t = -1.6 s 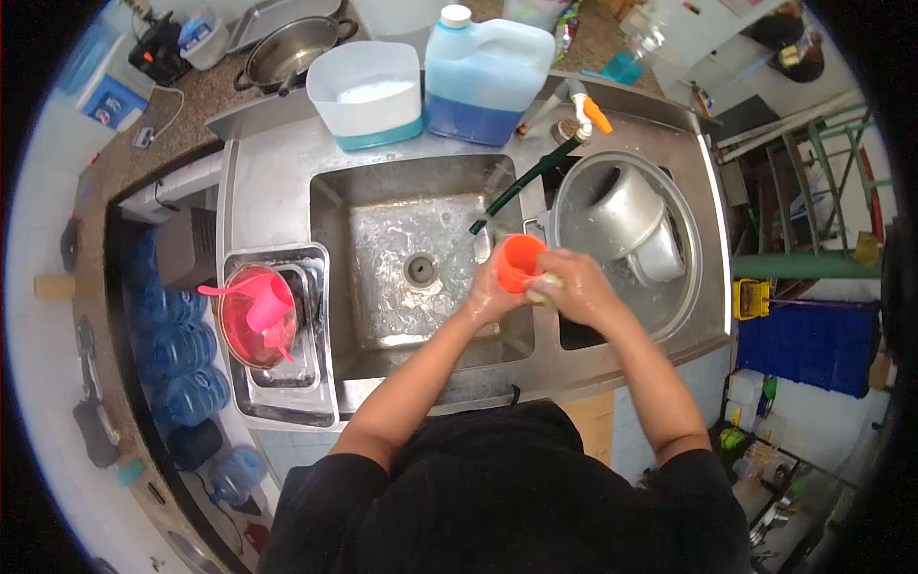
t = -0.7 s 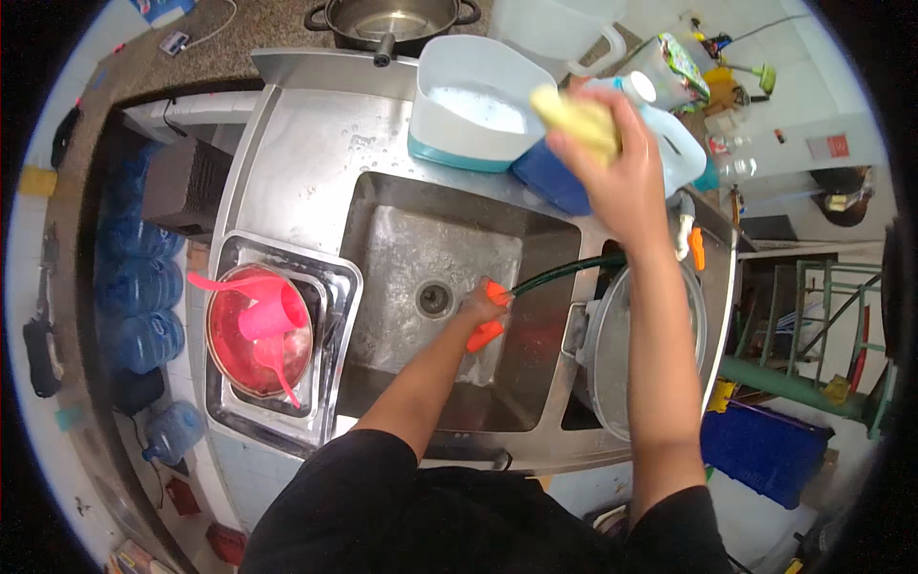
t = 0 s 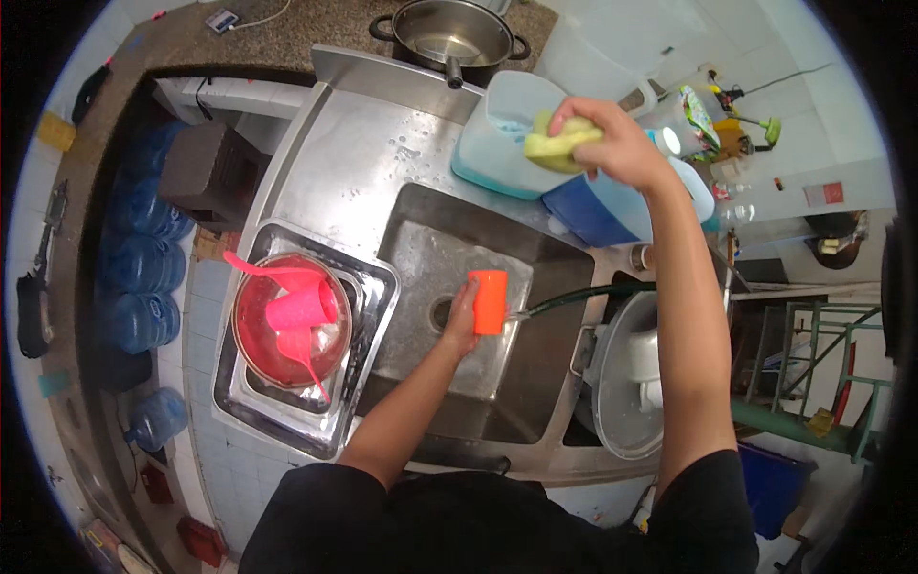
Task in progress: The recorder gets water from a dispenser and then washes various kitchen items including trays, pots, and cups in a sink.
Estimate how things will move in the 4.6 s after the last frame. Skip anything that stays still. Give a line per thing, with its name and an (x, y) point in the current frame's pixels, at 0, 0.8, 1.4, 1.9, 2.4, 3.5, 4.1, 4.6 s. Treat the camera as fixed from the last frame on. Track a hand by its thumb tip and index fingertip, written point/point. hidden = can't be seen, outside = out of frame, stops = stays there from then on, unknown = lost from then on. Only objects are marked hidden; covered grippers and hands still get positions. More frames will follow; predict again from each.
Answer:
orange plastic cup: (481, 354) (481, 354) (481, 354) (481, 354) (456, 321) (500, 366) (298, 334) (298, 334)
orange plastic cup: (489, 301) (498, 342) (462, 362) (272, 336) stops
yellow sponge: (559, 143) (523, 333) (492, 352) (505, 360) (486, 370) hidden (596, 395) (623, 351)
aluminium pot with reddish-brown stained inside: (645, 356) (645, 356) (645, 356) (645, 356) (645, 356) (645, 356) (645, 356) (636, 316)
left hand: (473, 276)/(494, 284) (504, 364)/(513, 326) (441, 363)/(460, 332) (481, 323)/(464, 296) (469, 313)/(454, 302) (496, 377)/(506, 347) (515, 360)/(514, 329) (596, 300)/(602, 317)
right hand: (567, 171)/(554, 149) (523, 341)/(531, 327) (492, 361)/(479, 346) (520, 362)/(516, 348) (489, 373)/(492, 359) (497, 367)/(485, 358) (598, 408)/(596, 388) (633, 348)/(630, 345)

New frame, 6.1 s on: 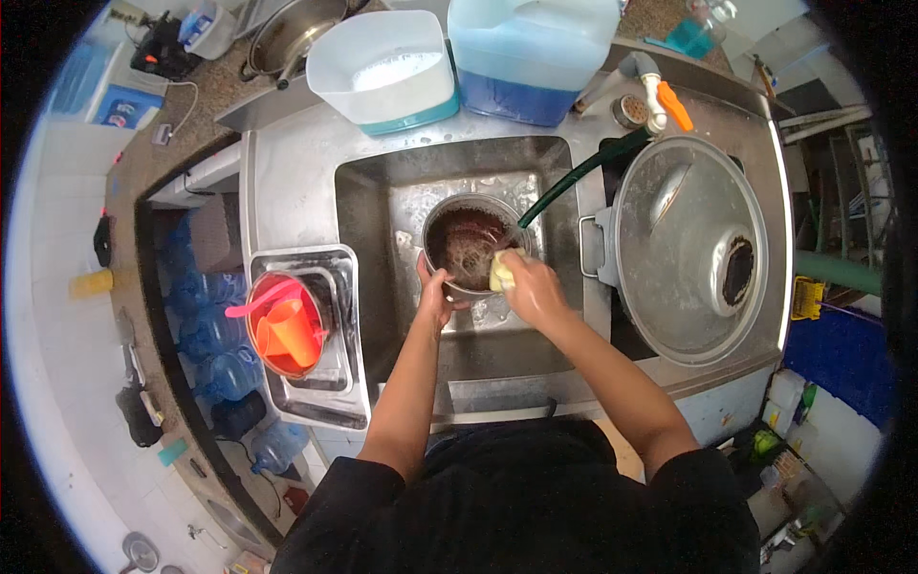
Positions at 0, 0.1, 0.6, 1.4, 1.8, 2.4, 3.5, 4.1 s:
yellow sponge: (502, 271) (487, 256) (470, 269) (469, 249) hidden hidden (544, 277) (736, 314)
aluminium pot with reddish-brown stained inside: (470, 244) (488, 240) (499, 241) (486, 277) (468, 282) (457, 276) (474, 231) (273, 192)
left hand: (451, 276)/(431, 254) (462, 275)/(441, 246) (468, 282)/(455, 245) (457, 321)/(430, 278) (442, 322)/(413, 276) (438, 310)/(408, 277) (376, 255)/(403, 236) (316, 182)/(298, 187)
right hand: (510, 279)/(510, 266) (500, 256)/(504, 244) (482, 271)/(482, 262) (469, 255)/(469, 254) (481, 279)/(479, 269) (476, 242)/(454, 249) (554, 244)/(554, 247) (745, 289)/(739, 296)

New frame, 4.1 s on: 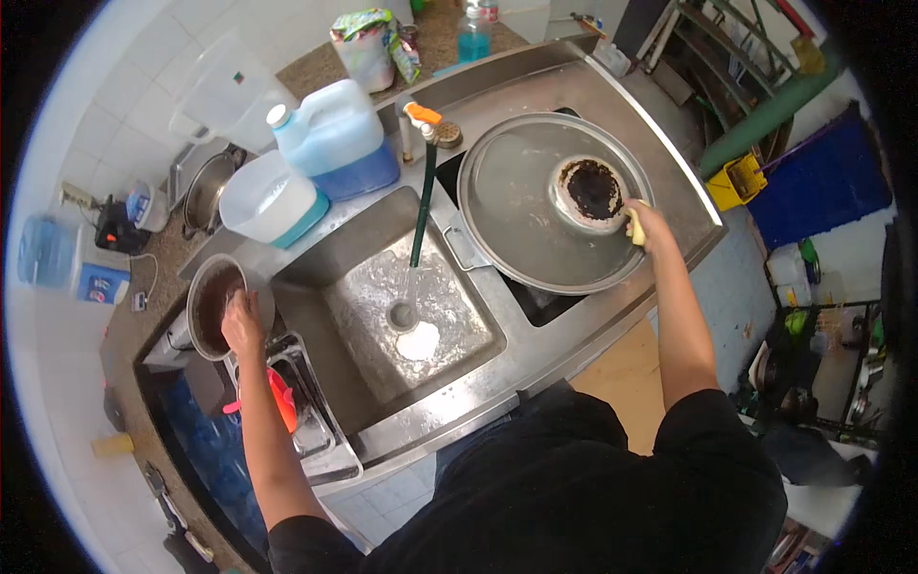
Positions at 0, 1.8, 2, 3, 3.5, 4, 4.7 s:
yellow sponge: (635, 225) (270, 165) (287, 191) (358, 281) (399, 292) (440, 304) (370, 361)
aluminium pot with dark inside and burnt base: (590, 194) (418, 321) (420, 329) (389, 308) (370, 297) (359, 298) (382, 319)
left hand: (255, 291)/(245, 299) (394, 330)/(394, 331) (402, 334)/(399, 335) (360, 319)/(368, 332) (325, 344)/(345, 349) (316, 343)/(330, 324) (358, 346)/(344, 337)
right hand: (626, 199)/(629, 209) (282, 173)/(271, 155) (294, 187)/(286, 185) (360, 278)/(353, 267) (428, 281)/(425, 287) (420, 291)/(425, 285) (381, 382)/(364, 371)

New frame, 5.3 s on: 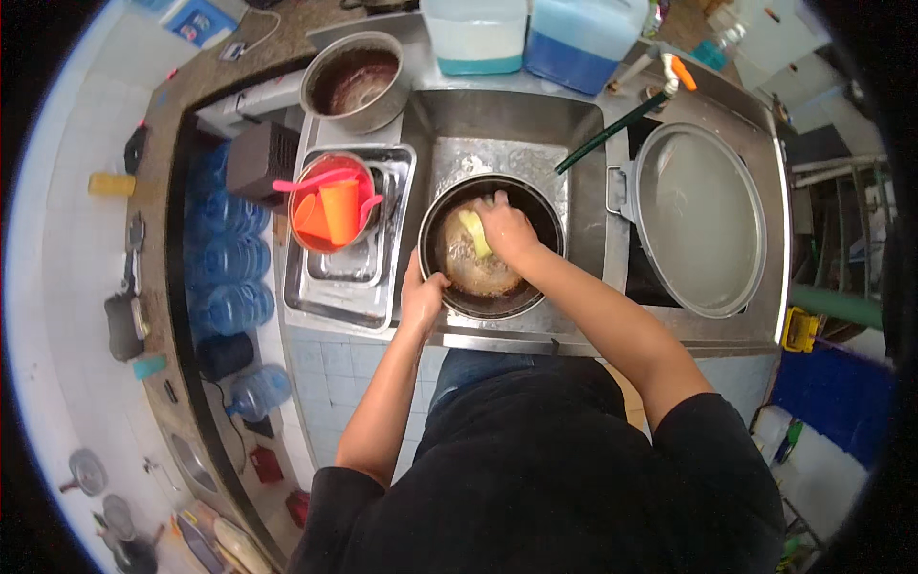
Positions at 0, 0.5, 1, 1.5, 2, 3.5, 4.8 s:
yellow sponge: (475, 231) (485, 276) (507, 265) (506, 284) (499, 235) (551, 264) (524, 313)
aluminium pot with dark inside and burnt base: (491, 244) (507, 276) (519, 272) (515, 272) (520, 271) (529, 275) (540, 274)
left hand: (443, 278)/(438, 247) (441, 274)/(441, 248) (455, 270)/(452, 250) (456, 268)/(451, 248) (458, 266)/(456, 249) (467, 255)/(470, 248) (476, 265)/(472, 242)
right hand: (488, 222)/(482, 212) (499, 265)/(487, 260) (510, 258)/(508, 255) (499, 263)/(492, 255) (506, 254)/(508, 246) (546, 256)/(542, 256) (528, 308)/(536, 308)

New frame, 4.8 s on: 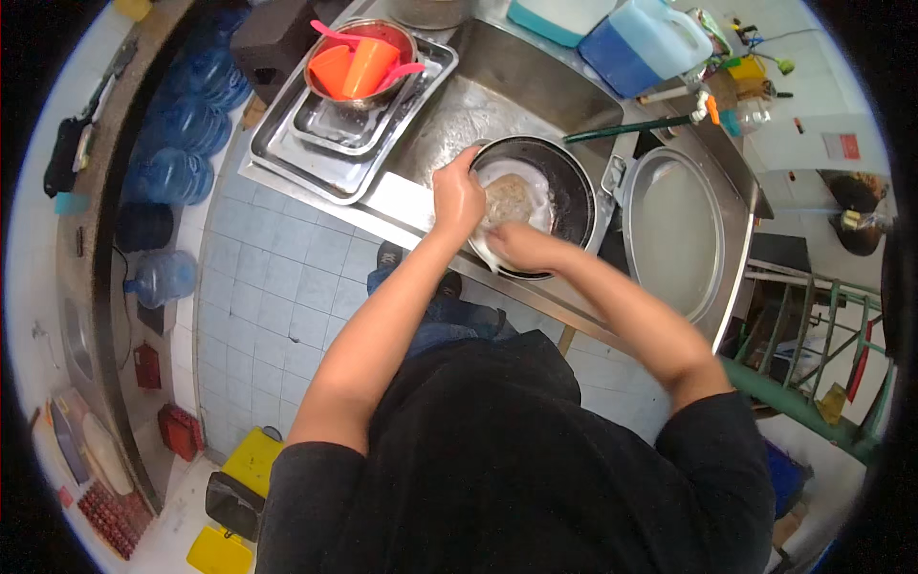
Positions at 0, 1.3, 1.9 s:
right hand: (496, 244)/(499, 249) (519, 208)/(519, 207) (506, 240)/(504, 230)

